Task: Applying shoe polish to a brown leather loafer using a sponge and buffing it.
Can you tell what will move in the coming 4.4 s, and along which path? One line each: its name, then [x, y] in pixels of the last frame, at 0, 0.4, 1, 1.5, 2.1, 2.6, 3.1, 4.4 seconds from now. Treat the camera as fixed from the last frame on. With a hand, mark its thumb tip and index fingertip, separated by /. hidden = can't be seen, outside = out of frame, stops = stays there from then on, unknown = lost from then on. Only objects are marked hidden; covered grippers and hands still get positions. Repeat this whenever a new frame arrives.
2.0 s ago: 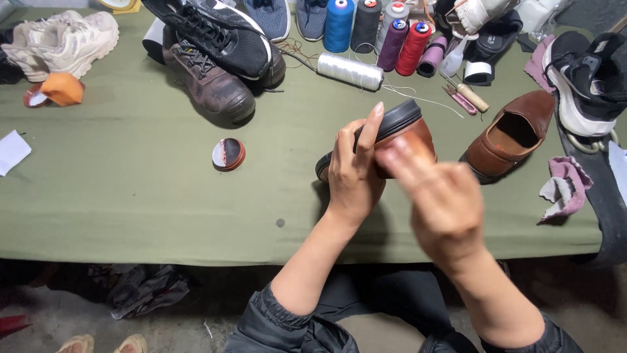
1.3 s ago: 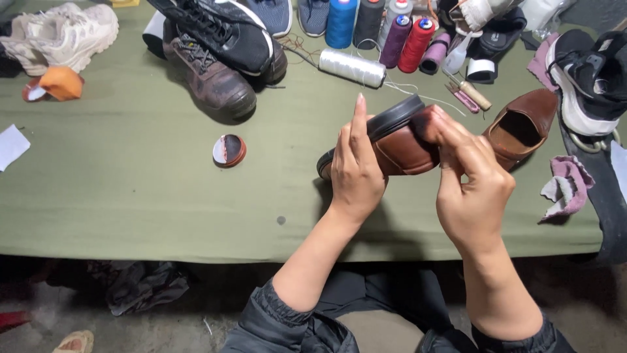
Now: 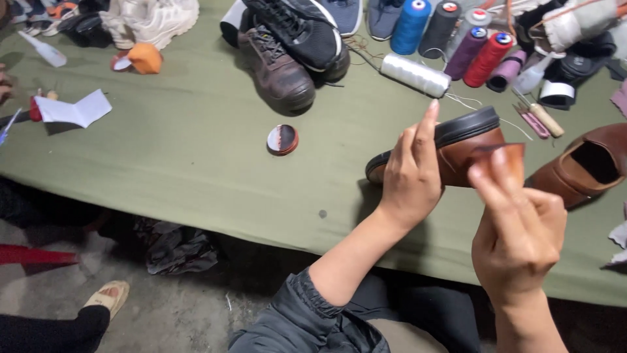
orange polish-stained sponge: [502, 162] [488, 166] [514, 171] [514, 169] [517, 172] [509, 168] [489, 165] [499, 153]
right hand: [504, 188]/[485, 163] [484, 188]/[479, 175] [514, 189]/[512, 168] [517, 191]/[511, 171] [518, 197]/[522, 169] [516, 194]/[511, 172] [489, 184]/[487, 169] [498, 172]/[490, 150]

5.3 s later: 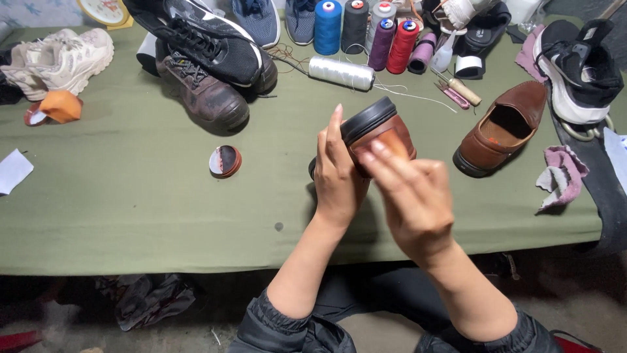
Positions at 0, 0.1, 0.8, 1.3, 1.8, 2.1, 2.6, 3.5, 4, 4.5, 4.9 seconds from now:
brown leather loafer: [362, 140] [363, 145] [364, 148] [363, 145] [371, 150] [366, 146] [366, 146] [369, 149] [367, 147] [362, 149] [364, 142]
orange polish-stained sponge: [386, 149] [403, 133] [393, 133] [398, 153] [424, 144] [398, 164] [400, 161] [412, 164] [387, 147] [394, 137] [382, 148]
right hand: [380, 169]/[366, 155] [409, 150]/[394, 136] [393, 153]/[380, 140] [392, 176]/[382, 159] [429, 163]/[426, 148] [395, 190]/[389, 177] [394, 193]/[391, 172] [413, 185]/[405, 173] [405, 165]/[388, 155] [417, 152]/[393, 143] [390, 164]/[374, 154]

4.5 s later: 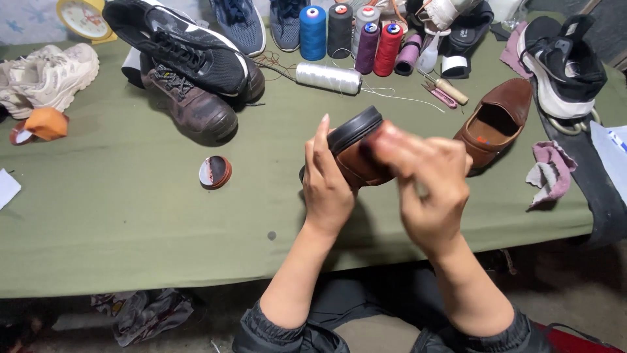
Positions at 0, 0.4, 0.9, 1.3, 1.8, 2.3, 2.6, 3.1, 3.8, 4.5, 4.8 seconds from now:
brown leather loafer: [349, 155] [350, 148] [324, 144] [257, 155] [314, 171] [316, 179] [316, 179] [360, 166] [364, 174] [363, 172] [361, 170]
orange polish-stained sponge: [377, 143] [366, 155] [381, 184] [397, 211] [383, 195] [384, 195] [384, 193] [389, 174] [363, 170] [343, 184] [363, 172]
left hand: [342, 152]/[322, 123] [343, 154]/[325, 121] [319, 140]/[284, 104] [230, 144]/[203, 138] [291, 175]/[269, 183] [278, 214]/[237, 179] [286, 200]/[258, 166] [319, 169]/[308, 179] [302, 187]/[301, 183] stops
right hand: [400, 158]/[377, 150] [374, 171]/[358, 162] [393, 195]/[380, 186] [409, 209]/[395, 207] [399, 194]/[387, 190] [402, 194]/[389, 189] [404, 194]/[391, 188] [396, 188]/[395, 170] [367, 182]/[361, 168] [354, 193]/[350, 180] [362, 190]/[363, 174]

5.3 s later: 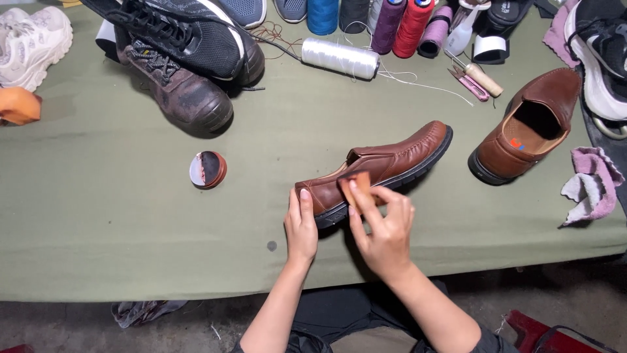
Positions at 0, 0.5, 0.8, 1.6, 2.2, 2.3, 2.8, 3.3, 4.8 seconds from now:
brown leather loafer: [373, 172] [375, 172] [370, 176] [376, 182] [347, 161] [346, 162] [348, 160] [348, 158] [355, 161]
orange polish-stained sponge: [355, 187] [350, 188] [394, 164] [404, 172] [397, 172] [379, 173] [365, 184] [376, 185] [362, 200]
left hand: [306, 189]/[305, 181] [305, 191]/[306, 182] [306, 193]/[307, 183] [331, 202]/[311, 182] [335, 209]/[287, 162] [336, 207]/[295, 162] [337, 204]/[304, 165] [339, 212]/[298, 152] [337, 206]/[311, 173]
right hand: [351, 208]/[350, 187] [358, 206]/[350, 187] [387, 182]/[390, 163] [403, 180]/[409, 156] [397, 183]/[403, 162] [383, 183]/[387, 164] [365, 199]/[370, 176] [371, 192]/[378, 164] [369, 204]/[379, 189]

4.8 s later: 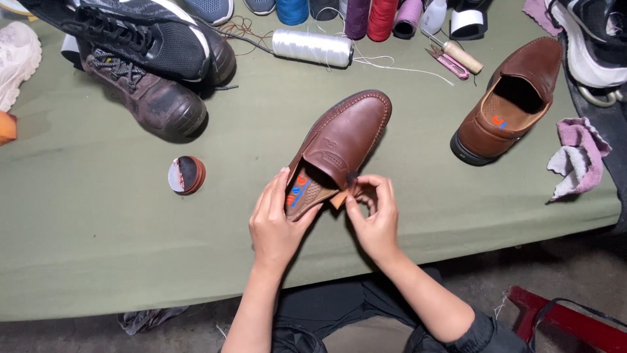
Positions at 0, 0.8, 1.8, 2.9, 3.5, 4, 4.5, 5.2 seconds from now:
brown leather loafer: [333, 155] [326, 155] [328, 155] [332, 162] [348, 183] stops
orange polish-stained sponge: [344, 193] [345, 199] [357, 185] [403, 187] [380, 175] [367, 186] [359, 206] [444, 160]
left hand: [318, 202]/[287, 171] [317, 201]/[280, 176] [319, 203]/[282, 177] [325, 208]/[291, 184] [331, 227]/[332, 209] [331, 228]/[333, 209] [332, 227]/[333, 209] [337, 232]/[332, 209]
right hand: [352, 197]/[360, 180] [353, 211]/[348, 209] [362, 192]/[354, 177] [409, 201]/[400, 195] [390, 195]/[386, 173] [377, 206]/[362, 186] [366, 222]/[351, 203] [451, 175]/[446, 153]

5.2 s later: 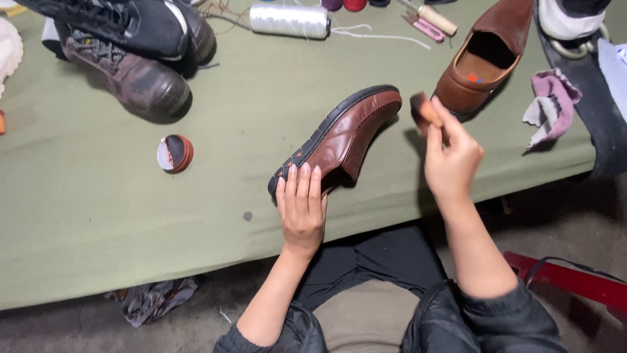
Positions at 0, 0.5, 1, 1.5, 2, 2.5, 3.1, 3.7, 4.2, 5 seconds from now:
brown leather loafer: [336, 141] [335, 141] [328, 131] [323, 126] [310, 123] [311, 123] [307, 150] stops
orange polish-stained sponge: [423, 112] [419, 132] [410, 128] [384, 172] [442, 163] [477, 155] [422, 117] [394, 115] [347, 141] [336, 163]
left hand: [325, 188]/[318, 166] [327, 189]/[317, 167] [321, 170]/[296, 146] [310, 172]/[281, 134] [327, 164]/[309, 140] [296, 173]/[253, 135] [255, 157]/[248, 149] [256, 158]/[247, 152] [255, 157]/[249, 152] [258, 162]/[250, 156]
right hand: [431, 127]/[425, 104] [430, 145]/[423, 127] [420, 143]/[408, 127] [398, 182]/[384, 165] [458, 168]/[461, 161] [487, 163]/[503, 164] [420, 131]/[429, 102] [397, 133]/[385, 118] [367, 146]/[348, 133] [353, 162]/[340, 151]

